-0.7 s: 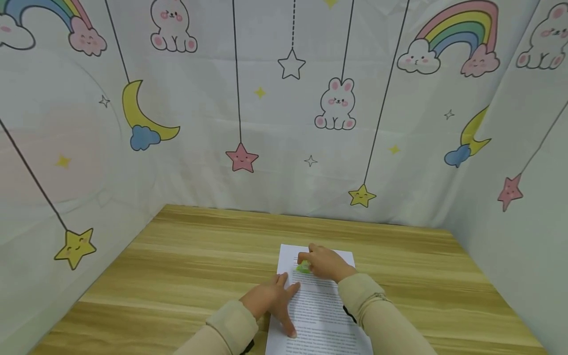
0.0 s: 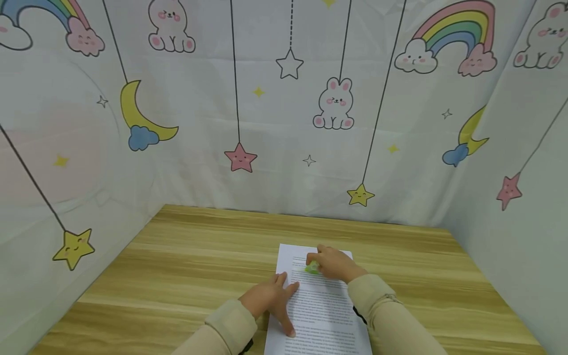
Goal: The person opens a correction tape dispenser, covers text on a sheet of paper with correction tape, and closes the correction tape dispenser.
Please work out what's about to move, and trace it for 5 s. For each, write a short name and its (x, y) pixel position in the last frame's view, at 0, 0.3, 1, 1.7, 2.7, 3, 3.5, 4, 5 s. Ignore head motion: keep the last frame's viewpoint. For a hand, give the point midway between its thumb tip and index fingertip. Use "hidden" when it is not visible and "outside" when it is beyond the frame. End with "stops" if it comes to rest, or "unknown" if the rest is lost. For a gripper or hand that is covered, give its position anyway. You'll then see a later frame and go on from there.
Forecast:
green correction tape dispenser: (312, 267) (318, 268) (327, 270) (343, 268) (337, 270) (337, 270) (343, 271) (353, 272) (350, 267)
right hand: (307, 264) (312, 265) (322, 266) (337, 266) (330, 267) (331, 268) (337, 268) (346, 269) (342, 263)

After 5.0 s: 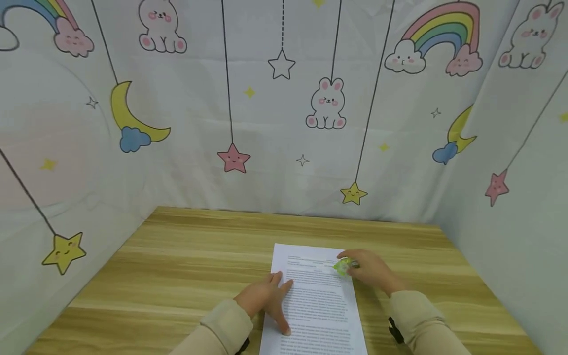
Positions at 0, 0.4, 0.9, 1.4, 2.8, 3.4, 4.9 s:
green correction tape dispenser: (343, 265) (315, 267) (307, 268) (307, 268) (334, 272) (348, 273) (298, 268)
right hand: (336, 261) (309, 265) (301, 265) (302, 265) (329, 267) (342, 268) (292, 265)

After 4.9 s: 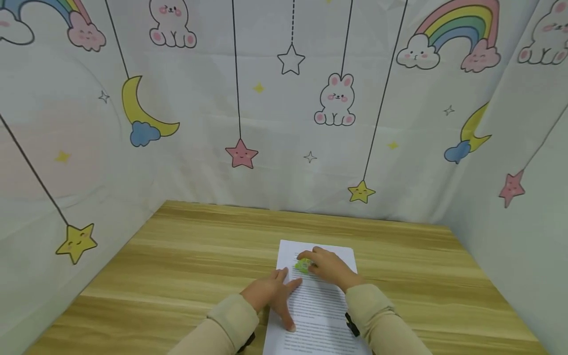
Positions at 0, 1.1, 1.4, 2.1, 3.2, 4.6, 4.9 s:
green correction tape dispenser: (304, 265) (301, 268) (303, 269) (312, 269) (336, 265) (333, 274) (334, 275)
right hand: (298, 262) (296, 265) (299, 266) (308, 266) (329, 263) (327, 271) (329, 271)

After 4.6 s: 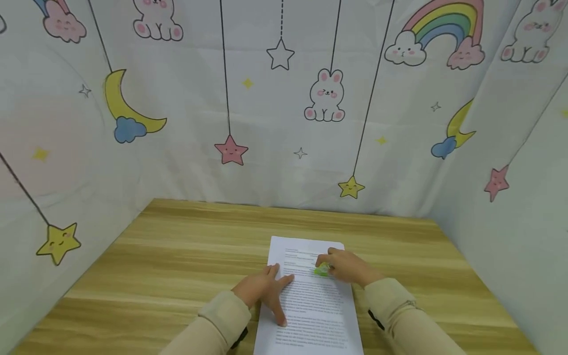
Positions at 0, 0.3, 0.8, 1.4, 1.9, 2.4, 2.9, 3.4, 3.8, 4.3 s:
green correction tape dispenser: (323, 269) (324, 270) (331, 270) (342, 271) (348, 273) (352, 273) (353, 266) (312, 269) (293, 268) (292, 268)
right hand: (318, 266) (319, 266) (326, 266) (337, 268) (342, 269) (346, 270) (345, 261) (307, 265) (288, 265) (286, 265)

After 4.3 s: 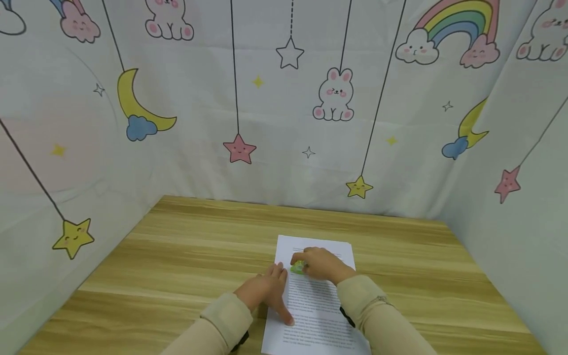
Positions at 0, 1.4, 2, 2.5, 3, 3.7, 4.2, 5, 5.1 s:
green correction tape dispenser: (299, 267) (318, 268) (331, 265) (323, 271) (321, 271) (330, 271) (345, 274) (356, 276) (369, 272)
right hand: (294, 264) (314, 265) (324, 263) (317, 269) (317, 267) (326, 269) (340, 272) (352, 274) (359, 269)

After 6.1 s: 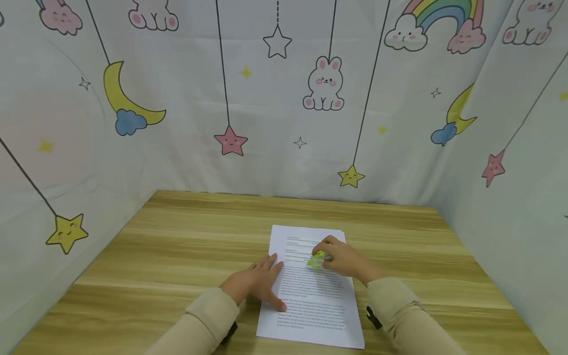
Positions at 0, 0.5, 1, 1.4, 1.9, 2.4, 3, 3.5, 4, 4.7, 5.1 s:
green correction tape dispenser: (317, 260) (295, 260) (292, 259) (293, 261) (299, 261) (309, 262) (318, 260) (325, 260) (325, 263) (335, 265) (343, 265)
right hand: (312, 258) (289, 257) (287, 258) (289, 259) (295, 259) (304, 259) (312, 258) (318, 257) (318, 261) (329, 262) (338, 263)

